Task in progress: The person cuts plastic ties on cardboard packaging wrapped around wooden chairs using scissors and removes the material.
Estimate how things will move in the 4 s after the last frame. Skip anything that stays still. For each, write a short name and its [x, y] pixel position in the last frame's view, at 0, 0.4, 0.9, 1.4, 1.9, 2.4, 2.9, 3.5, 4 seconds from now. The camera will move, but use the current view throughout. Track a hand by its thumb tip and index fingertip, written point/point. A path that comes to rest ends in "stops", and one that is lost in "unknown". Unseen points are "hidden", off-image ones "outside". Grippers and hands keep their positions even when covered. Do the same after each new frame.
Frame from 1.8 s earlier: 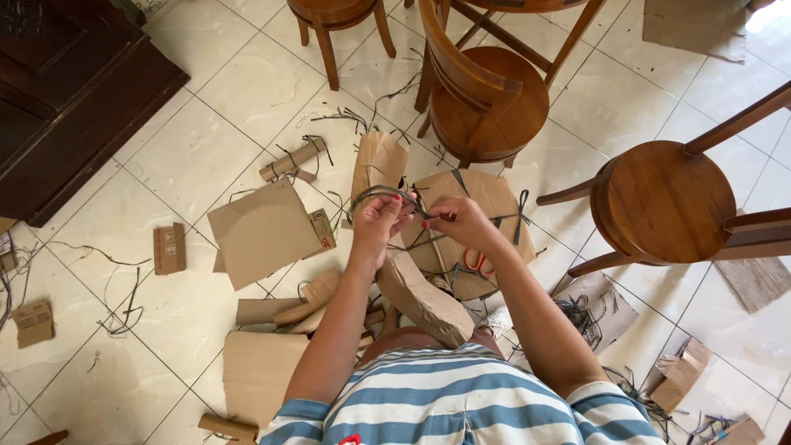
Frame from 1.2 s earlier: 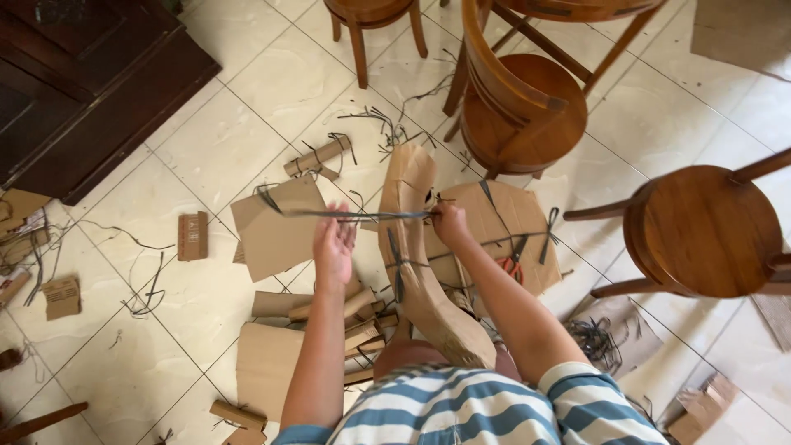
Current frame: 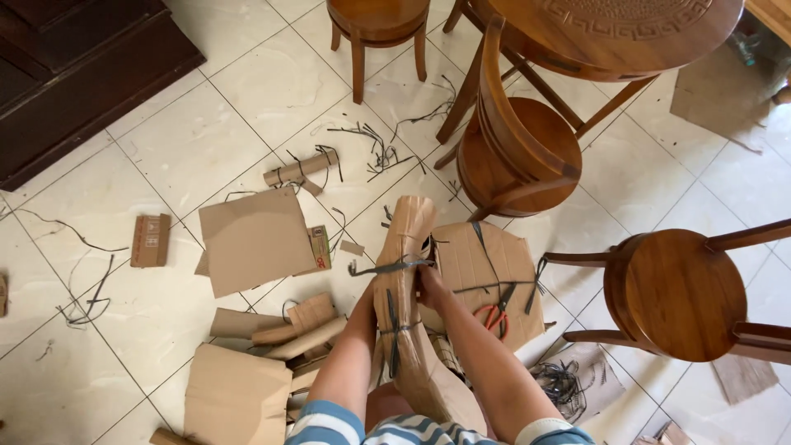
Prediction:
black plastic tie: [395, 266] [384, 258] [405, 248] [388, 240] [384, 249] [380, 238] [373, 243] [371, 234] [381, 240]
left hand: [381, 246]/[383, 243] [343, 244]/[349, 241] [397, 253]/[404, 245] [387, 241]/[386, 248] [384, 257]/[391, 259] [359, 231]/[369, 234] [349, 223]/[359, 227] [372, 235]/[371, 236] [378, 235]/[377, 237]
right hand: [417, 260]/[411, 267] [433, 242]/[429, 249] [429, 248]/[417, 243] [405, 251]/[398, 244] [397, 238]/[396, 223] [407, 244]/[416, 245] [398, 258]/[403, 260] [386, 256]/[390, 260] [392, 263]/[396, 268]

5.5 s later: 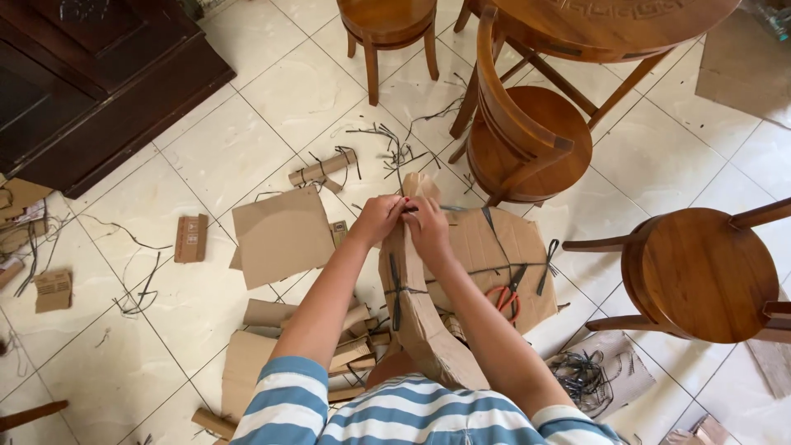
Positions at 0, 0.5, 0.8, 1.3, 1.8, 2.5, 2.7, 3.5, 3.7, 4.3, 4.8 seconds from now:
left hand: [406, 200]/[399, 216] [399, 219]/[376, 180] [399, 222]/[372, 181] [397, 214]/[398, 207] [394, 225]/[391, 224] [377, 223]/[382, 227] [374, 230]/[379, 240] [388, 234]/[383, 204] [408, 248]/[401, 201] [527, 432]/[523, 390] outside
right hand: [399, 213]/[405, 207] [403, 203]/[399, 204] [404, 216]/[400, 217] [404, 208]/[402, 208] [406, 216]/[403, 210] [421, 205]/[428, 206] [426, 202]/[436, 205] [457, 265]/[461, 263] [486, 303]/[486, 302] [488, 348]/[487, 347] [520, 366]/[518, 367]

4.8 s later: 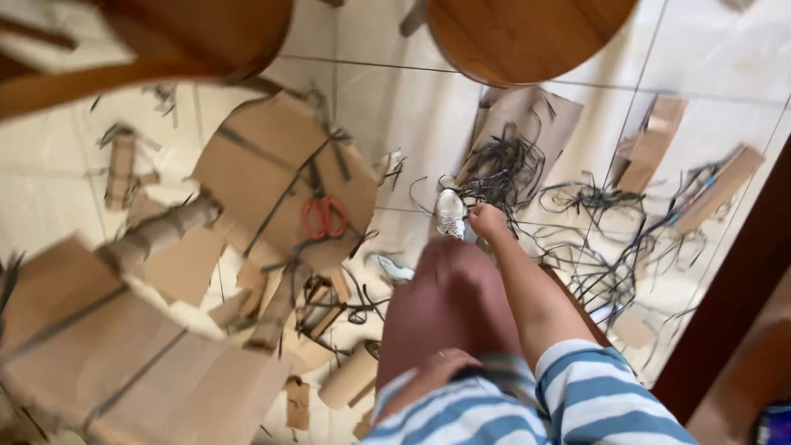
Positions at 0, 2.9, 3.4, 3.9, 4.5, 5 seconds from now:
black plastic tie: hidden [495, 183] [458, 222] [413, 265] [321, 369] [321, 352]
right hand: [471, 216]/[472, 215] [505, 181]/[500, 183] [462, 218]/[461, 208] [417, 271]/[412, 268] [360, 354]/[350, 361] [370, 313]/[356, 313]

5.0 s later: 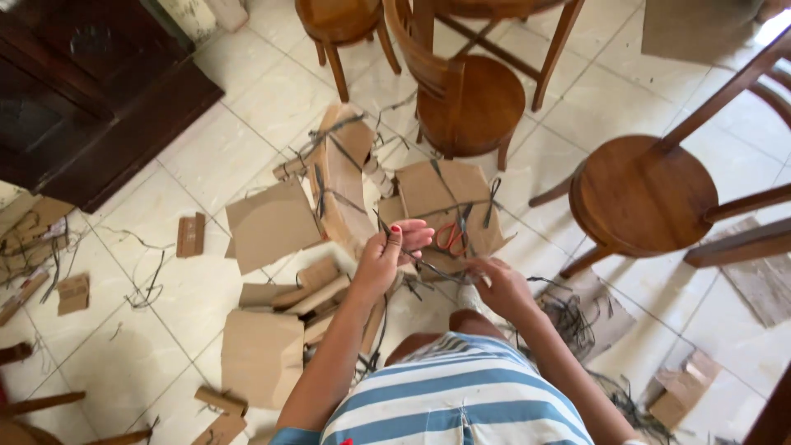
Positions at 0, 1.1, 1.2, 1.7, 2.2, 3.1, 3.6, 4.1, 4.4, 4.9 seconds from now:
black plastic tie: [433, 267] [456, 184] [452, 185] [447, 196] [459, 203] [466, 208] [470, 213] [468, 226] [455, 238] [482, 217]
left hand: [395, 225]/[420, 225] [454, 199]/[465, 217] [451, 204]/[463, 220] [443, 216]/[446, 233] [462, 201]/[463, 227] [460, 206]/[473, 216] [484, 241]/[464, 241] [466, 245]/[454, 248] [449, 253]/[445, 257] [481, 217]/[481, 209]
right hand: [474, 278]/[464, 270] [460, 185]/[467, 186] [458, 186]/[463, 186] [445, 202]/[445, 191] [463, 201]/[461, 195] [471, 208]/[471, 209] [475, 234]/[480, 238] [468, 241]/[473, 240] [454, 248]/[460, 245] [495, 209]/[492, 216]

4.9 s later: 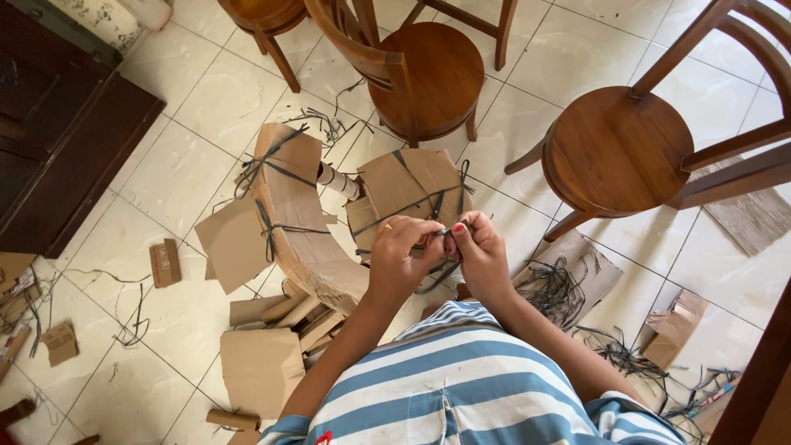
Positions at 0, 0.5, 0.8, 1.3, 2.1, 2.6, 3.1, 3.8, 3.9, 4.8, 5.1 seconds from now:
black plastic tie: [445, 235] [444, 241] [439, 235] [436, 230] [434, 229] [418, 217] [390, 205] [372, 251] [367, 247] [373, 277] [373, 276]
left hand: [443, 238]/[442, 229] [444, 243]/[444, 233] [441, 238]/[438, 231] [434, 239]/[427, 212] [426, 216]/[425, 221] [401, 196]/[399, 204] [352, 208]/[365, 204] [355, 269]/[361, 276] [346, 278]/[353, 289] [369, 319]/[349, 294] [336, 300]/[340, 302]
right hand: [457, 222]/[455, 228] [450, 223]/[449, 226] [445, 230]/[441, 227] [441, 236]/[441, 232] [439, 233]/[438, 226] [438, 232]/[438, 227] [411, 213]/[416, 232] [391, 202]/[394, 230] [383, 211]/[385, 236] [390, 283]/[378, 285] [384, 285]/[382, 283]

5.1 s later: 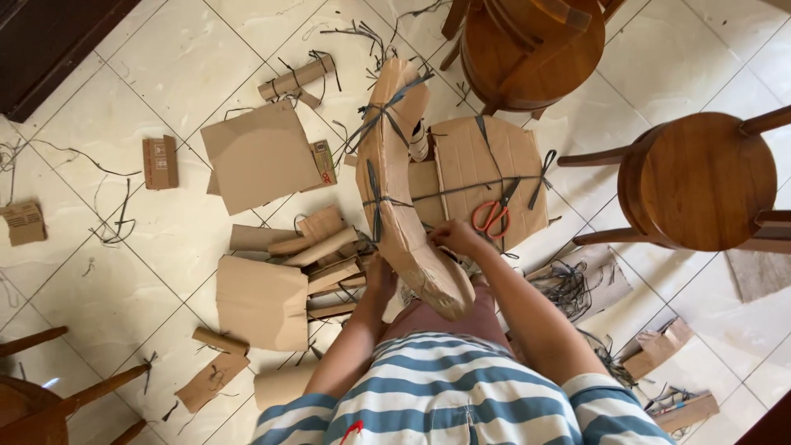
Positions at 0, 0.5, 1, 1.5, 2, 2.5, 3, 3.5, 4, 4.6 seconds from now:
black plastic tie: [430, 235] [444, 238] [456, 234] [449, 248] [430, 248] [431, 249] [431, 265] [432, 264] [443, 253] [438, 245]
left hand: [396, 254]/[396, 256] [389, 269]/[401, 273] [448, 243]/[449, 236] [444, 263]/[435, 268] [430, 238]/[422, 263] [439, 265]/[444, 233] [434, 268]/[436, 270] [427, 278]/[426, 276] [443, 261]/[441, 264] [441, 254]/[436, 258]
right hand: [434, 245]/[430, 241] [484, 240]/[481, 240] [464, 253]/[468, 248] [441, 257]/[451, 238] [438, 259]/[435, 255] [445, 262]/[441, 259] [447, 257]/[444, 257] [452, 240]/[449, 240] [454, 246]/[451, 242] [445, 242]/[439, 233]

